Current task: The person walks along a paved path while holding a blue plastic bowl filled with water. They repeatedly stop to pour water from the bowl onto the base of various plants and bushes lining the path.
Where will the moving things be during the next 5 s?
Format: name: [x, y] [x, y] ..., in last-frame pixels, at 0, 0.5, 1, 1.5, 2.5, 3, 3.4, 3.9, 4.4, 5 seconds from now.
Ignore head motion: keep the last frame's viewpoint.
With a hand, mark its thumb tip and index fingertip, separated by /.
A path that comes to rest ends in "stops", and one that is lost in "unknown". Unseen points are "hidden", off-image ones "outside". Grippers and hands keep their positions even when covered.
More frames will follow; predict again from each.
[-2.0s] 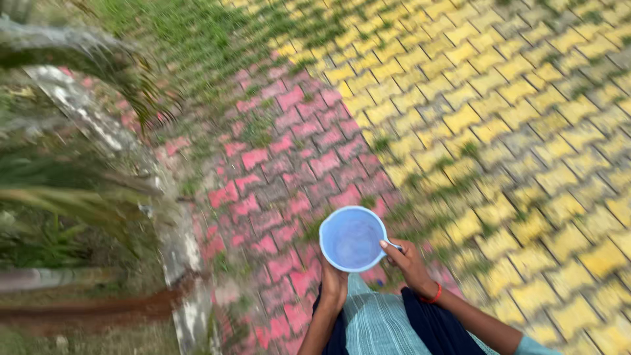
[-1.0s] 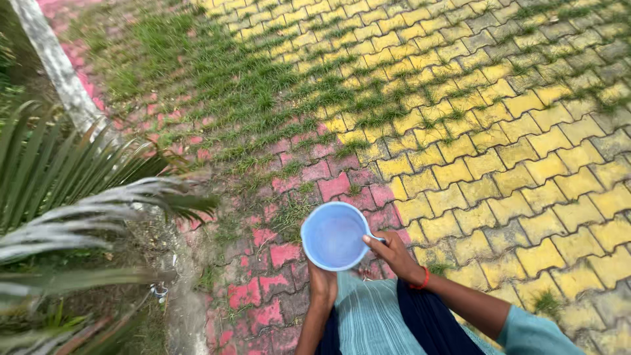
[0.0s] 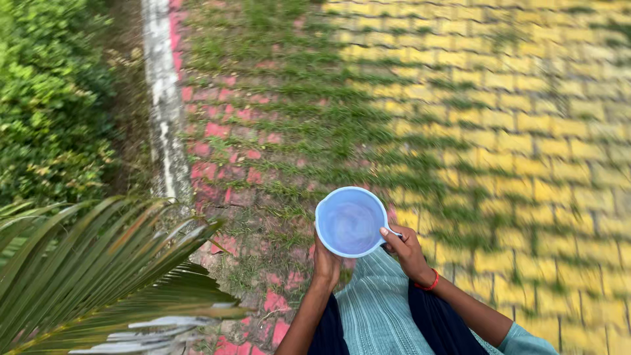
blue plastic mug: [351, 222] [296, 150] [225, 104] [161, 95] [116, 125] [94, 138] [86, 141] [82, 143] [85, 138] [118, 87]
left hand: [315, 228]/[330, 217] [275, 173]/[282, 165] [207, 130]/[217, 123] [151, 125]/[160, 119] [127, 149]/[130, 145] [108, 164]/[115, 161] [101, 165]/[109, 162] [94, 167]/[105, 164] [89, 160]/[98, 163] [112, 108]/[120, 111]
right hand: [383, 229]/[389, 245] [321, 134]/[333, 143] [240, 86]/[252, 94] [169, 68]/[180, 79] [104, 98]/[113, 109] [77, 116]/[86, 121] [64, 119]/[73, 123] [61, 122]/[71, 128] [74, 114]/[85, 117] [116, 65]/[122, 72]

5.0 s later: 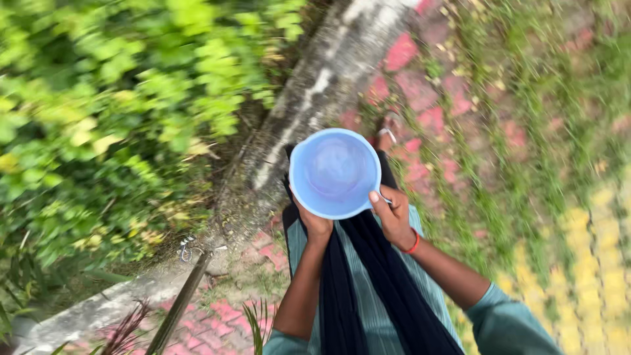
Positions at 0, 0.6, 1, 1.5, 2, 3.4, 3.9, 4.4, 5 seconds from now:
blue plastic mug: [335, 174] [413, 143] [410, 123] [384, 63] [355, 19] [362, 3] [400, 2] outside outside
left hand: [298, 193]/[301, 173] [372, 160]/[367, 144] [367, 144]/[366, 128] [343, 93]/[349, 80] [318, 59]/[327, 51] [328, 41]/[336, 35] [357, 58]/[353, 52] outside outside
right hand: [374, 197]/[371, 210] [473, 158]/[465, 171] [471, 135]/[460, 150] [432, 68]/[430, 88] [400, 6]/[397, 35] outside/[407, 22] outside outside outside

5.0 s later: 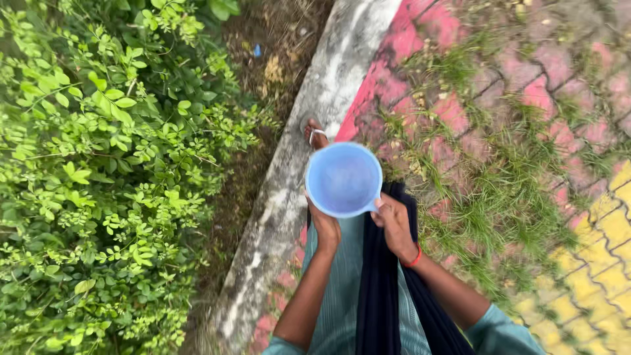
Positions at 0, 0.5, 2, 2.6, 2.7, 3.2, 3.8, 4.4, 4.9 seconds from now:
blue plastic mug: [344, 179] [285, 88] [381, 46] [493, 1] outside outside outside outside outside
left hand: [306, 196]/[313, 179] [256, 112]/[270, 102] [342, 72]/[330, 66] [440, 45]/[430, 43] [427, 36]/[425, 32] [357, 2]/outside outside outside outside
right hand: [377, 198]/[368, 208] [304, 91]/[302, 106] [435, 47]/[423, 70] outside outside outside outside outside outside

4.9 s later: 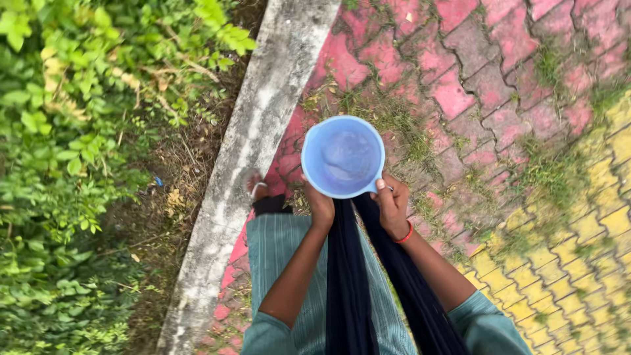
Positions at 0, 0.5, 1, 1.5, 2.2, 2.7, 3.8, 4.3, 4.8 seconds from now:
blue plastic mug: [343, 157] [330, 113] [286, 14] outside [298, 68] [341, 208] outside outside outside
left hand: [304, 179]/[316, 162] [293, 139]/[302, 123] [257, 56]/[273, 46] [229, 31]/[249, 23] [285, 128]/[280, 103] [342, 248]/[330, 208] outside outside outside
right hand: [380, 181]/[368, 190] [365, 125]/[353, 139] outside/[309, 20] outside [358, 50]/[361, 76] [378, 189]/[397, 198] outside outside outside

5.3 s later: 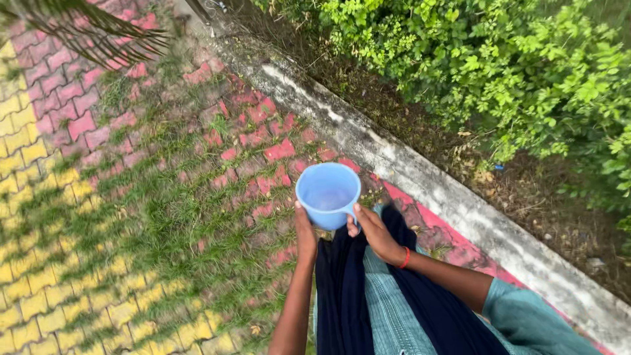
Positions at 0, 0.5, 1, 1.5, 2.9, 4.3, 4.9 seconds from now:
blue plastic mug: [328, 194] [312, 127] [295, 37] [306, 2] [242, 29] outside outside
left hand: [297, 206]/[309, 196] [286, 137]/[292, 137] [273, 42]/[274, 51] outside/[296, 11] [219, 45]/[233, 46] outside outside
right hand: [358, 208]/[350, 224] [336, 133]/[328, 148] [318, 32]/[309, 48] outside/[317, 3] [261, 10]/[264, 27] outside/[7, 70] outside

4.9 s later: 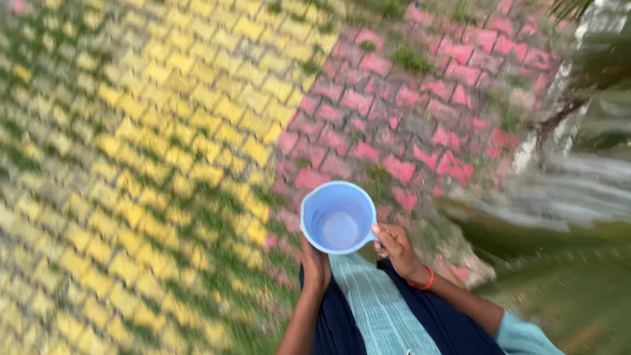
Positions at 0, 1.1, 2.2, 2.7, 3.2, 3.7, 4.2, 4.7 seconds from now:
blue plastic mug: [338, 217] outside outside outside outside outside outside outside
left hand: [303, 233]/[312, 218] outside outside outside outside outside outside outside
right hand: [377, 231]/[378, 248] outside outside outside outside outside outside outside

